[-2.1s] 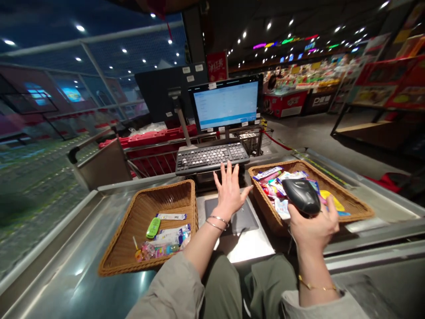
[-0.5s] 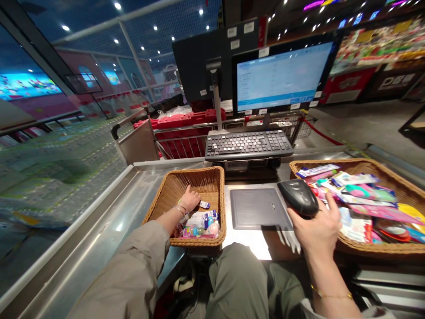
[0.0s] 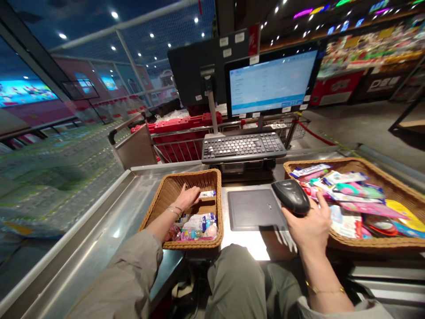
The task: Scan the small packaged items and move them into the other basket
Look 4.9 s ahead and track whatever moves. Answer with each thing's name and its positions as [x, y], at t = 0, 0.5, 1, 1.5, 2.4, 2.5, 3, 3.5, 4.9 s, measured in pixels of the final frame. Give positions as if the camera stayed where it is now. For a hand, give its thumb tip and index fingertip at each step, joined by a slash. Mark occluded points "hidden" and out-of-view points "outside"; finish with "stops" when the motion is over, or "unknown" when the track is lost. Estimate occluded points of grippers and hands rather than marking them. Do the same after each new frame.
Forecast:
black handheld barcode scanner: [292, 197] [290, 197] [283, 198] [279, 199] [275, 200] [274, 200] [322, 198] [397, 207] [363, 203]
slim white and blue candy packet: [207, 194] [205, 181] [232, 170] [256, 171] [256, 172] [256, 172] [269, 173] [310, 165] [309, 170]
left hand: [198, 198]/[199, 195] [196, 186]/[198, 180] [219, 177]/[222, 168] [245, 178]/[248, 169] [247, 180]/[248, 172] [247, 180]/[249, 172] [258, 178]/[259, 169] [297, 173]/[297, 164] [256, 184]/[257, 167]
right hand: [283, 204]/[295, 192] [283, 205]/[294, 192] [279, 207]/[289, 191] [276, 208]/[283, 194] [274, 209]/[277, 195] [274, 209]/[279, 194] [310, 206]/[332, 192] [377, 214]/[417, 211] [341, 209]/[381, 202]

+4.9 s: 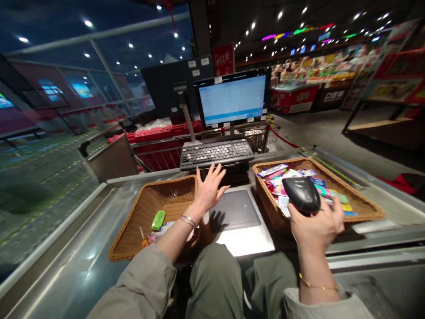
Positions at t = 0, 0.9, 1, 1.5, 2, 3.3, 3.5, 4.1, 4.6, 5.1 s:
black handheld barcode scanner: [301, 194] [239, 197] [239, 198] [240, 198] stops
small green candy container: [159, 220] [160, 221] [160, 222] [161, 221] [173, 211] [177, 208] [178, 197] [203, 179] [223, 177] [222, 177]
left hand: [226, 187]/[225, 172] [155, 227]/[168, 211] [157, 228]/[167, 212] [162, 227]/[164, 216] [172, 213]/[173, 207] [176, 211]/[176, 208] [175, 200]/[177, 197] [199, 183]/[201, 176] [217, 181]/[220, 174] [216, 182]/[218, 174]
right hand: [287, 200]/[312, 191] [234, 204]/[244, 191] [234, 204]/[244, 191] [236, 205]/[245, 191] [237, 205]/[246, 192] [240, 204]/[247, 193] [239, 204]/[247, 192] [241, 206]/[247, 198] [241, 206]/[246, 202] [240, 206]/[244, 200]

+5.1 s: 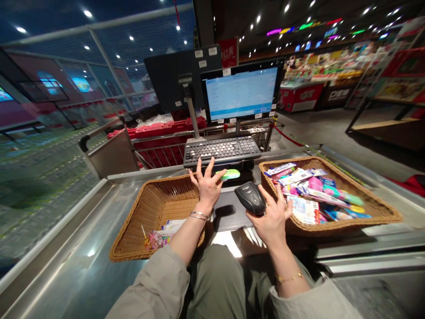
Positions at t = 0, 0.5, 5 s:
small green candy container: [230, 175] [232, 174] [320, 189]
left hand: [222, 179]/[225, 171] [223, 179]/[226, 171] [154, 237]/[155, 230]

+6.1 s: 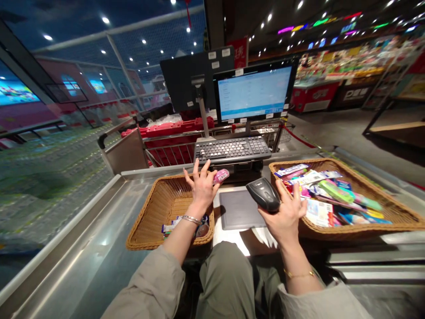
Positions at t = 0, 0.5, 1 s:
left hand: [219, 182]/[217, 173] [227, 181]/[225, 173] [227, 182]/[226, 173]
right hand: [260, 203]/[266, 195] [258, 205]/[261, 202] [257, 208]/[258, 201]

